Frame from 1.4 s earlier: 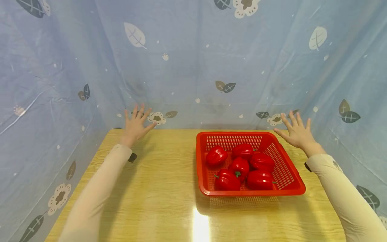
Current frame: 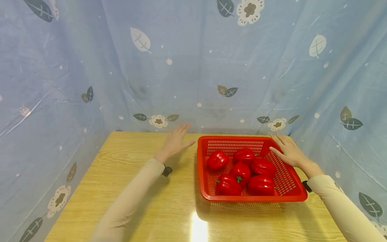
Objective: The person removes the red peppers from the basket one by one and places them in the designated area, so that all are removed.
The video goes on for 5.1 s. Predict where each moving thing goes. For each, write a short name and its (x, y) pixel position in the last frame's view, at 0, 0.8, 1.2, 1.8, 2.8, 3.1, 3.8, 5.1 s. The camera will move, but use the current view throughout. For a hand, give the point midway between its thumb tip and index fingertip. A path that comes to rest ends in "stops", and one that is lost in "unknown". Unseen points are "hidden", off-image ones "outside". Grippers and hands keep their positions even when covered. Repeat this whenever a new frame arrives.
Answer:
red bell pepper: (218, 161) (218, 161) (218, 161) (218, 161) (219, 159) (220, 158) (221, 153) (209, 141)
left hand: (194, 132) (211, 141) (218, 144) (225, 149) (224, 158) (224, 158) (225, 153) (213, 140)

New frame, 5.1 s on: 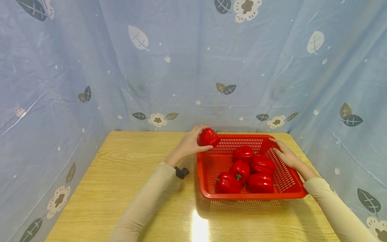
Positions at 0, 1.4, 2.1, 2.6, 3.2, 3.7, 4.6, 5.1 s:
red bell pepper: (208, 138) (179, 140) (171, 145) (164, 147) (152, 149) (142, 150) stops
left hand: (212, 138) (182, 138) (173, 143) (165, 146) (154, 147) (144, 147) (139, 146) (142, 143)

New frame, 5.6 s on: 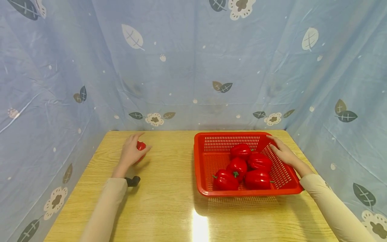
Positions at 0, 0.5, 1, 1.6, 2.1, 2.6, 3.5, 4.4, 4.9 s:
left hand: (147, 140) (159, 137) (171, 137) (185, 139) (199, 141) (211, 146) (228, 162) (230, 173) (227, 178)

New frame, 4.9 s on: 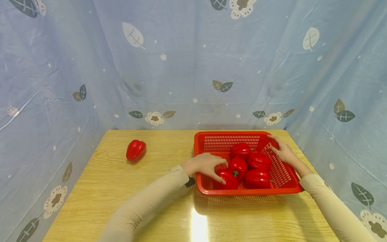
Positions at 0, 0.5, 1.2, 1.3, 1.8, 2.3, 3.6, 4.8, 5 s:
red bell pepper: (226, 179) (227, 179) (228, 178) (228, 177) (228, 173) (227, 165) (204, 144) (178, 142) (176, 142)
left hand: (227, 178) (226, 180) (226, 177) (226, 177) (224, 172) (223, 164) (200, 143) (174, 142) (172, 143)

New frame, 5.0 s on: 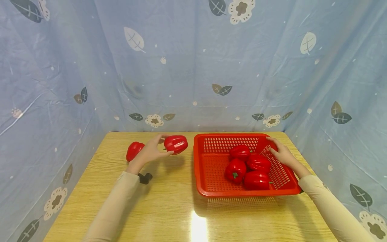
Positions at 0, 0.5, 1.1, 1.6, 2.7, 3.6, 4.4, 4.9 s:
red bell pepper: (176, 144) (170, 147) (164, 149) (160, 151) (157, 152) stops
left hand: (172, 145) (166, 148) (161, 150) (157, 152) (155, 152) (160, 147) (172, 144) (183, 144)

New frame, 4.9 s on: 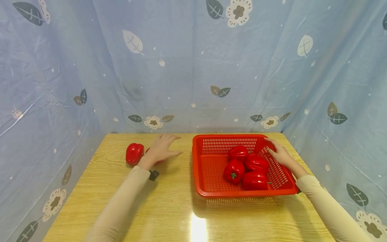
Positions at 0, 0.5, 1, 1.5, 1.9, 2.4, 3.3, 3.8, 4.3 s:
left hand: (182, 145) (191, 143) (202, 140) (215, 139) (225, 140) (232, 145) (242, 161) (239, 168) (238, 171)

